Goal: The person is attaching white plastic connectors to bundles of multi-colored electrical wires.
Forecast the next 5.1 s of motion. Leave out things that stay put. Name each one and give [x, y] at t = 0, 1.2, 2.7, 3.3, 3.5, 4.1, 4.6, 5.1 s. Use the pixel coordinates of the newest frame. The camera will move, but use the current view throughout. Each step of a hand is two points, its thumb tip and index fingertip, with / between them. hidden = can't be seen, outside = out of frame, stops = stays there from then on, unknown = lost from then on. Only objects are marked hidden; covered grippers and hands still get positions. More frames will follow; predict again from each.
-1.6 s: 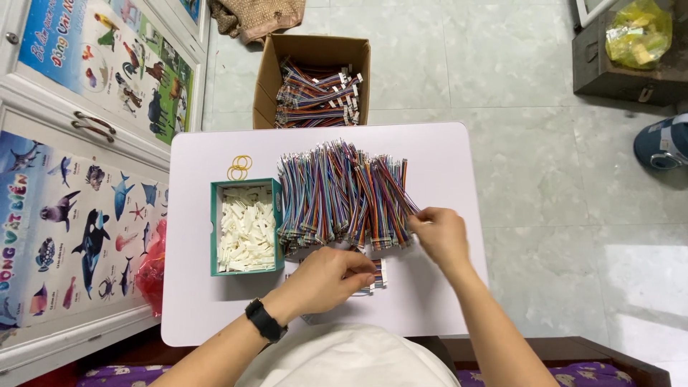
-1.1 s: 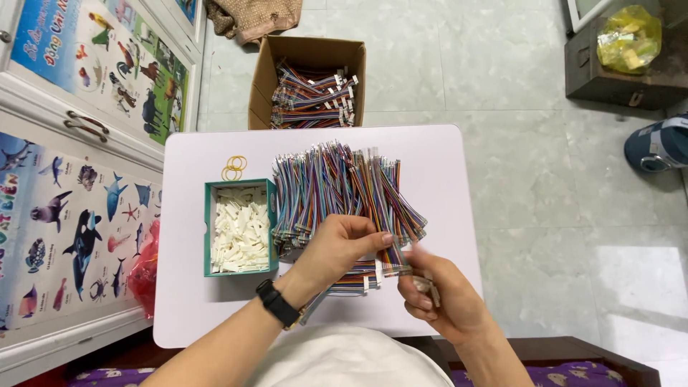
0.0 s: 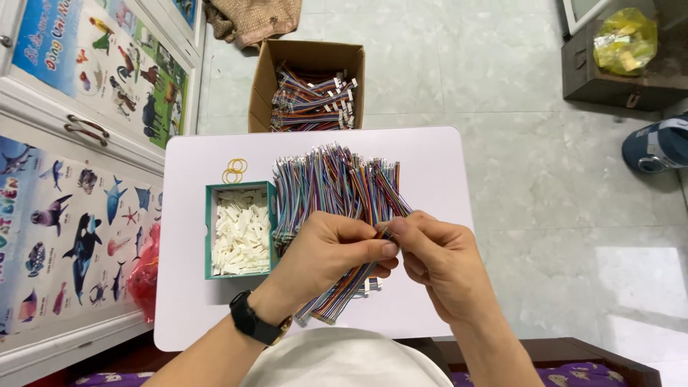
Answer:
multi-colored wire bundle: [350, 282] [336, 297] [313, 297] [313, 296] [313, 297] [280, 315] [348, 277] [347, 271]
white plastic connector: hidden [387, 260] [381, 279] [380, 283] [376, 278] [370, 279] [372, 275] [368, 272]
handful of white plastic connectors: hidden [408, 283] [414, 303] [413, 287] [412, 280] [405, 284] [404, 282] hidden
left hand: [388, 251]/[388, 258] [372, 277]/[380, 283] [363, 291]/[362, 303] [364, 293]/[363, 300] [364, 291]/[362, 300] [364, 291]/[364, 303] [361, 279]/[357, 298] [356, 280]/[348, 288]
right hand: [400, 226]/[388, 237] [394, 260]/[376, 238] [390, 286]/[381, 274] [387, 289]/[381, 280] [383, 285]/[380, 274] [377, 289]/[373, 283] [377, 286]/[373, 276] [371, 277]/[369, 270]

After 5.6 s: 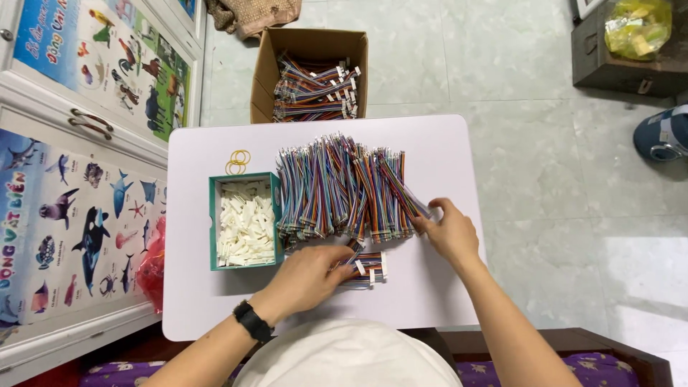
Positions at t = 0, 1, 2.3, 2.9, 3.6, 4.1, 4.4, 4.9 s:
multi-colored wire bundle: [349, 274] [334, 290] [334, 290] hidden hidden hidden hidden hidden
multi-colored wire bundle: [406, 193] [378, 206] [353, 289] [341, 287] [331, 296] [343, 297] [363, 301] [362, 307]
white plastic connector: hidden hidden hidden hidden [387, 251] [383, 262] [394, 266] [417, 279]
handful of white plastic connectors: hidden hidden hidden hidden [414, 276] [417, 287] [436, 292] [452, 292]
left hand: [348, 268]/[349, 256] [382, 225]/[390, 234] [387, 250]/[394, 259] [379, 244]/[390, 252] [369, 274]/[377, 281] [378, 273]/[389, 278] [397, 285]/[404, 290] [411, 292]/[409, 305]
right hand: [415, 220]/[429, 209] [378, 273]/[377, 282] [398, 227]/[382, 225] [395, 227]/[379, 230] [399, 253]/[387, 233] [393, 260]/[383, 255] [404, 275]/[390, 275] [426, 277]/[404, 272]

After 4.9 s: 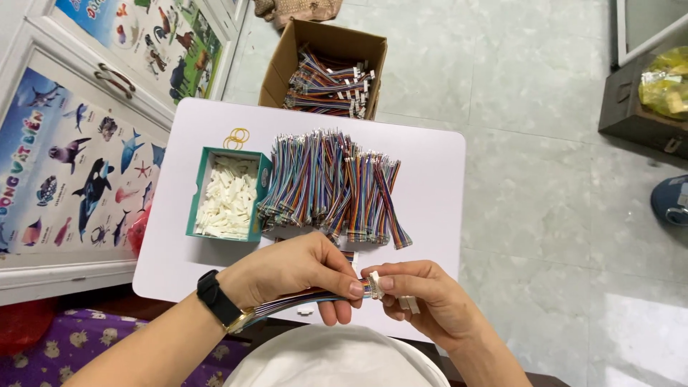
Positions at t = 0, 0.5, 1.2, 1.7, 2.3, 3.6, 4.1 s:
multi-colored wire bundle: [306, 297] [277, 296] [245, 303] [235, 313] [302, 284] [286, 294] [286, 294]
multi-colored wire bundle: hidden hidden hidden hidden [341, 209] [359, 192] [355, 201]
white plastic connector: [375, 284] [359, 280] [332, 285] [321, 287] [324, 284] [331, 281] [331, 281]
handful of white plastic connectors: [409, 304] [390, 306] hidden hidden hidden [370, 303] hidden
left hand: [359, 293]/[357, 306] [337, 291]/[335, 303] [304, 305]/[297, 313] [302, 305]/[293, 319] [306, 291]/[293, 310] [353, 233]/[367, 211] [340, 223]/[344, 202]
right hand: [386, 283]/[367, 275] [366, 282]/[356, 273] [334, 292]/[331, 283] [323, 301]/[324, 291] [324, 295]/[321, 283] [361, 286]/[361, 281] [366, 227]/[359, 234]

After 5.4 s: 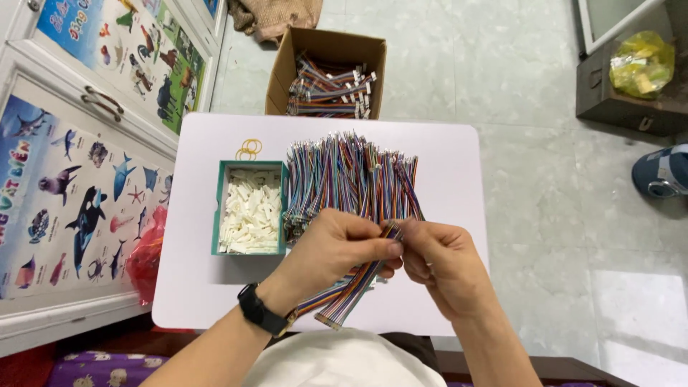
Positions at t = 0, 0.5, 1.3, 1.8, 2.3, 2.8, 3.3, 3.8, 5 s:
multi-colored wire bundle: [359, 281] [351, 284] [348, 295] [344, 296] [343, 296] [343, 287] [344, 286] [341, 285] [316, 296]
handful of white plastic connectors: hidden [434, 277] hidden hidden hidden hidden hidden [412, 278] [420, 304]
left hand: [397, 253]/[393, 261] [390, 254]/[389, 263] [390, 267]/[379, 280] [381, 265]/[366, 282] [379, 265]/[370, 281] [375, 252]/[384, 258] [374, 253]/[383, 256] [372, 252]/[381, 256] [367, 293]/[366, 302]
right hand: [412, 227]/[394, 236] [433, 230]/[386, 230] [406, 230]/[391, 252] [404, 226]/[373, 246] [406, 229]/[375, 248] [403, 235]/[395, 263] [400, 239]/[393, 259] [407, 229]/[380, 220] [395, 285]/[381, 278]

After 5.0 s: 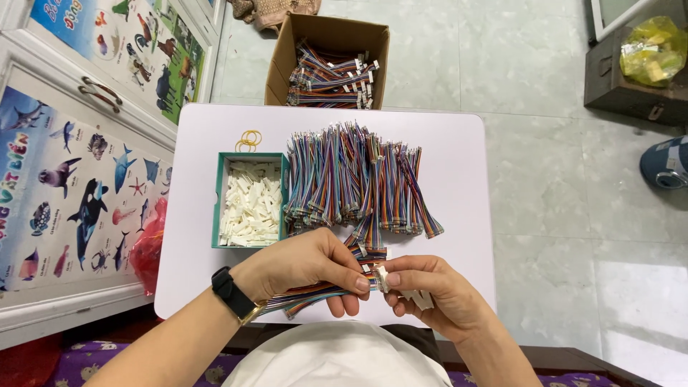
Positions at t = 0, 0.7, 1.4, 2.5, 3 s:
multi-colored wire bundle: [314, 291] [315, 287] [340, 281] [362, 260] [327, 281]
white plastic connector: [382, 277] [382, 268] [380, 268] [385, 261] [367, 277]
handful of white plastic connectors: [419, 299] [417, 285] [415, 271] hidden hidden
left hand: [365, 289]/[364, 297] [367, 283]/[366, 291] [366, 275]/[365, 285] [371, 269]/[369, 281] [352, 283]/[350, 286]
right hand: [394, 280]/[379, 273] [392, 270]/[382, 264] [386, 274]/[382, 266] [392, 266]/[388, 259] [393, 259]/[388, 262]

